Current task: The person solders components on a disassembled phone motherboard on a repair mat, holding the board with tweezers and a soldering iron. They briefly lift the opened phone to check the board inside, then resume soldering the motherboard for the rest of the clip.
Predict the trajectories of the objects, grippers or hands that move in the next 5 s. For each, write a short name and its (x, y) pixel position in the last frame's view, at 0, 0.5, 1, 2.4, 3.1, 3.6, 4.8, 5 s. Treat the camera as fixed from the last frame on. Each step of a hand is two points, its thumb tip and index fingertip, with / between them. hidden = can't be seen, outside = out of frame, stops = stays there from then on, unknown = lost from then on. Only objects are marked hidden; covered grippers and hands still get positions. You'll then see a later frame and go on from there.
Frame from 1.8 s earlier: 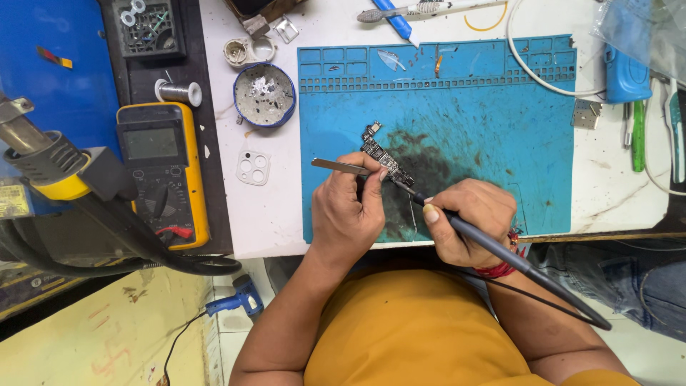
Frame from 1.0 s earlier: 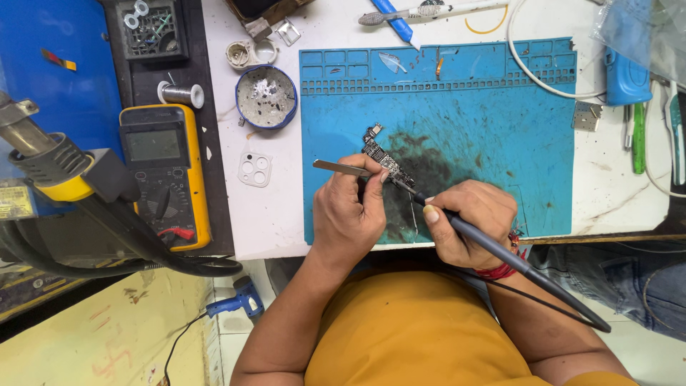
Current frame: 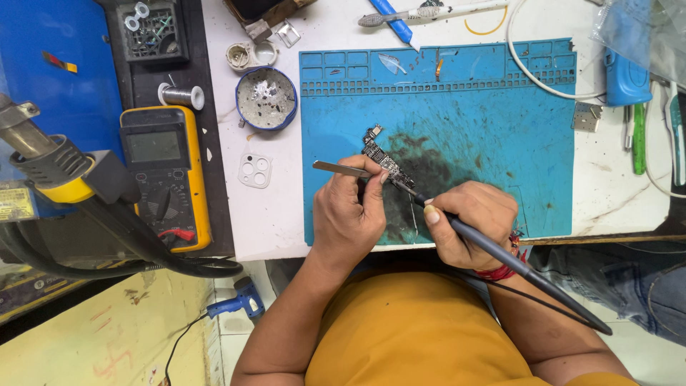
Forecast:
narrow black phone motherboard: (384, 160) (384, 160) (383, 161) (402, 162) stops
right hand: (430, 204)/(436, 207) (430, 204)/(436, 205) (432, 188)/(434, 172) (420, 207)/(429, 200) stops

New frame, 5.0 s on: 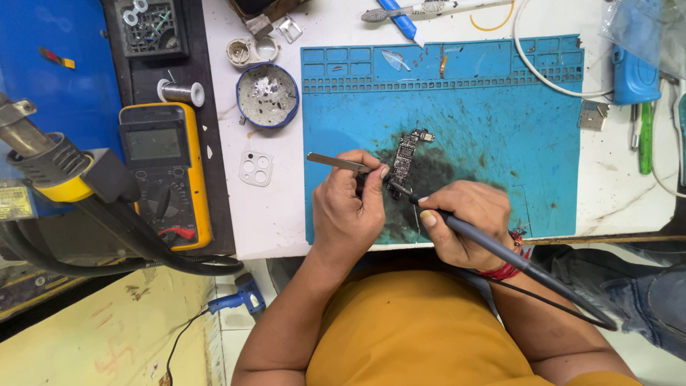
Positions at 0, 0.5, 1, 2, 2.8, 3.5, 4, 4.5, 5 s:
grey soldering iron: (464, 228) (464, 231) (465, 232) (464, 236) (432, 199) (470, 192) (482, 227) stops
narrow black phone motherboard: (404, 160) (404, 160) (403, 160) (403, 159) (402, 163) (382, 160) stops
right hand: (424, 209)/(429, 203) (423, 210)/(430, 205) (423, 212)/(427, 207) (422, 211)/(426, 209) (396, 200)/(418, 166) (435, 181)/(476, 147) (448, 200)/(451, 204) (442, 199)/(446, 202) (442, 198)/(447, 201)

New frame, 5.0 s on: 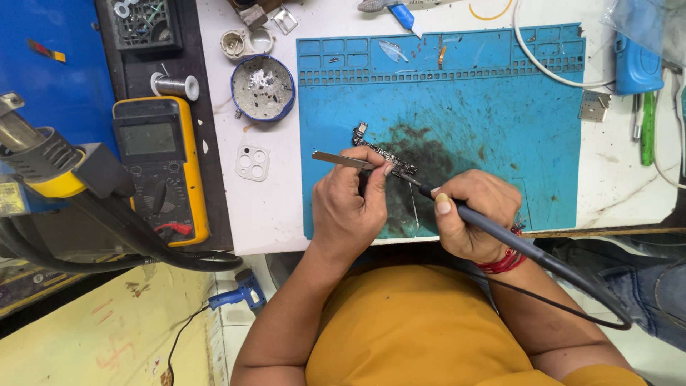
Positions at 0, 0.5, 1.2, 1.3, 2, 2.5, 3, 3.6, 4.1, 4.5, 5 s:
grey soldering iron: (477, 220) (479, 219) (477, 221) (477, 220) (474, 221) (474, 213) (466, 210) (458, 207) stops
metal tweezers: (350, 162) (350, 162) (350, 162) (350, 162) (350, 161) (346, 160) (338, 156) (327, 150) stops
left hand: (387, 162)/(377, 160) (386, 163)/(376, 161) (386, 163)/(376, 160) (387, 163)/(375, 160) (386, 163)/(376, 161) (383, 163)/(374, 159) (378, 158)/(369, 157) (366, 151)/(356, 147) stops
right hand: (441, 192)/(447, 194) (443, 190)/(448, 194) (440, 195)/(446, 198) (442, 191)/(446, 195) (439, 194)/(443, 196) (439, 185)/(444, 189) (430, 183)/(434, 187) (421, 179)/(427, 184) (433, 176)/(439, 169) (428, 177)/(441, 165) (428, 179)/(435, 158)

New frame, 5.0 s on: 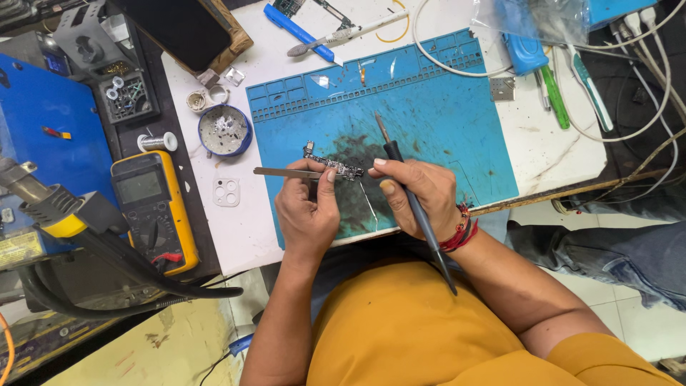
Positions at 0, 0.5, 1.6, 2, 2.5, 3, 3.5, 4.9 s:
grey soldering iron: (413, 198) (471, 165) (538, 175) (561, 178) (473, 198) (468, 201) (460, 208) (467, 215)
metal tweezers: (294, 174) (296, 174) (298, 178) (292, 180) (285, 148) stops
opened smartphone: hidden hidden hidden (497, 97) (412, 169) (407, 174) (404, 184) (408, 199)
braided charging cable with white plug: hidden hidden hidden (653, 83) (533, 156) (525, 154) (517, 160) (518, 172)
teal circuit board with cameras: hidden hidden hidden (505, 94) (419, 168) (415, 173) (409, 180) (419, 194)
left hand: (330, 170)/(322, 168) (332, 170)/(325, 169) (334, 172)/(328, 173) (329, 172)/(322, 171) (294, 169)/(265, 151) (395, 223)/(347, 170) (394, 235)/(348, 180) (400, 247)/(349, 192)
right hand: (382, 181)/(381, 162) (500, 190)/(472, 133) outside/(685, 55) (540, 120)/(525, 128) (449, 182)/(445, 197) (443, 185)/(432, 194) (437, 193)/(427, 194) (462, 204)/(445, 194)

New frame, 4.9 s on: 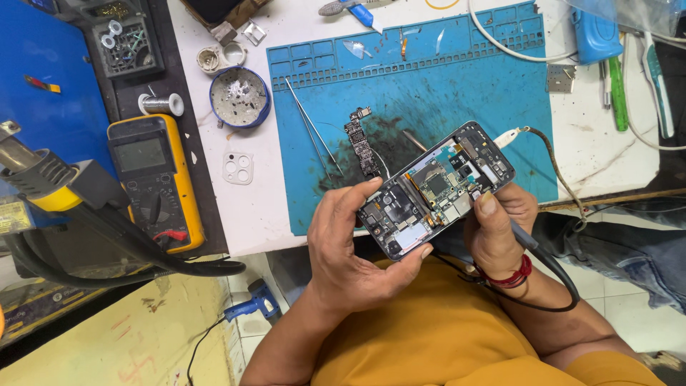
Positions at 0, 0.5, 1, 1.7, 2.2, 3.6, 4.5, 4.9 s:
grey soldering iron: (493, 211) (515, 200) (505, 184) (493, 188) (494, 189) (502, 177) (501, 182) (493, 177)
opened smartphone: (435, 190) (451, 194) (437, 186) (434, 191) (433, 190) (443, 179) (438, 182) (434, 180)
braided charging cable with white plug: (557, 172) (538, 145) (504, 130) (497, 134) (497, 135) (496, 116) stops
teal circuit board with cameras: (443, 183) (451, 191) (435, 185) (431, 194) (430, 191) (440, 180) (439, 210) (432, 225)
left hand: (423, 243)/(376, 179) (403, 236)/(399, 204) (413, 237)/(409, 204) (412, 241)/(409, 209) (411, 241)/(410, 209) (424, 220)/(420, 193) (415, 225)/(413, 190) (398, 224)/(407, 187)
right hand: (490, 199)/(471, 186) (494, 181)/(472, 166) (468, 160)/(452, 153) (467, 168)/(450, 163) (465, 167)/(450, 157) (475, 155)/(461, 147) (477, 155)/(458, 153) (467, 156)/(454, 145)

